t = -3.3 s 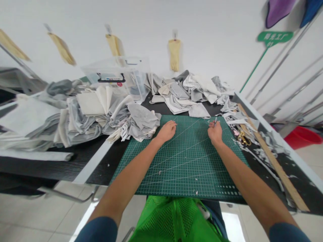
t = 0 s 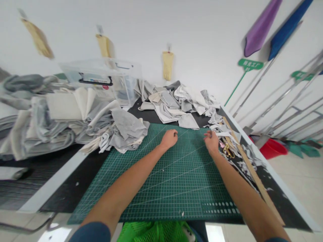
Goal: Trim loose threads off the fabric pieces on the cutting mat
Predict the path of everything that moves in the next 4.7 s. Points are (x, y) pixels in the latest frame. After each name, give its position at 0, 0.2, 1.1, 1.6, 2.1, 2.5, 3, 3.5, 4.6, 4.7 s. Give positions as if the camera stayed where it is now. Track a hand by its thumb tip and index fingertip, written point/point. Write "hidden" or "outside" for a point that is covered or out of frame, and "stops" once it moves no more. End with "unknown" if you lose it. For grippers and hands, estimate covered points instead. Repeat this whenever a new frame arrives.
light gray fabric piece: (188, 121) (188, 121) (180, 128) (175, 141) (174, 143) (178, 154) (184, 159) (184, 162) (179, 163) (179, 163)
small blue thread snips: (210, 134) (194, 129) (189, 128) (196, 144) (190, 145) (189, 147) (182, 147) (185, 148) (183, 148) (183, 148)
left hand: (176, 136)/(179, 134) (179, 136)/(182, 133) (169, 124)/(176, 130) (166, 136)/(164, 132) (165, 141)/(165, 137) (165, 139)/(164, 139) (174, 147)/(174, 144) (175, 147)/(175, 145) stops
right hand: (204, 135)/(204, 132) (193, 131)/(193, 127) (184, 127)/(185, 127) (192, 140)/(192, 142) (190, 147)/(187, 143) (187, 146)/(188, 149) (176, 147)/(175, 143) (179, 149)/(180, 143) (179, 149)/(177, 145) (179, 149)/(177, 145)

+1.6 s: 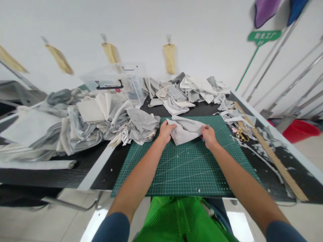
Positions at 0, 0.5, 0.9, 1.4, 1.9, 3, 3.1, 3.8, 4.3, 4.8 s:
light gray fabric piece: (185, 130) (184, 132) (190, 142) (195, 145) (195, 146) (191, 148) stops
small blue thread snips: (206, 130) (200, 132) (199, 134) (191, 134) stops
left hand: (176, 125)/(173, 123) (176, 130)/(175, 128) (176, 129)/(175, 129) (184, 134)/(184, 132) (185, 133)/(185, 132) (184, 132)/(185, 131) (184, 133)/(186, 132) (186, 135)/(188, 135) stops
right hand: (201, 127)/(201, 129) (200, 133)/(196, 130) (197, 134)/(199, 136) (186, 134)/(184, 131) (189, 135)/(189, 129) (188, 135)/(187, 131) stops

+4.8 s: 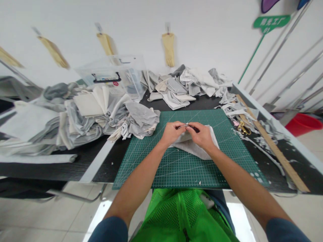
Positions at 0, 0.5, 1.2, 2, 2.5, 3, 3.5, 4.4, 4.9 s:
light gray fabric piece: (193, 143) (192, 142) (190, 139) (190, 140) (189, 141) (186, 140) (188, 140) (186, 143) (186, 143)
small blue thread snips: (193, 128) (198, 122) (195, 129) (200, 125) (198, 125) (197, 124) (197, 125) (196, 126) (193, 125)
left hand: (186, 128)/(188, 129) (186, 126)/(187, 125) (176, 119)/(177, 119) (173, 125)/(174, 116) (185, 127)/(185, 128) (183, 128)/(181, 126) (187, 130)/(187, 120) (188, 127)/(188, 126) (187, 126)/(186, 126)
right hand: (188, 128)/(186, 126) (194, 122)/(193, 122) (189, 131)/(188, 130) (194, 126)/(194, 126) (192, 128)/(192, 124) (191, 129)/(191, 119) (190, 127)/(190, 124) (189, 126)/(189, 127) (190, 128)/(191, 122)

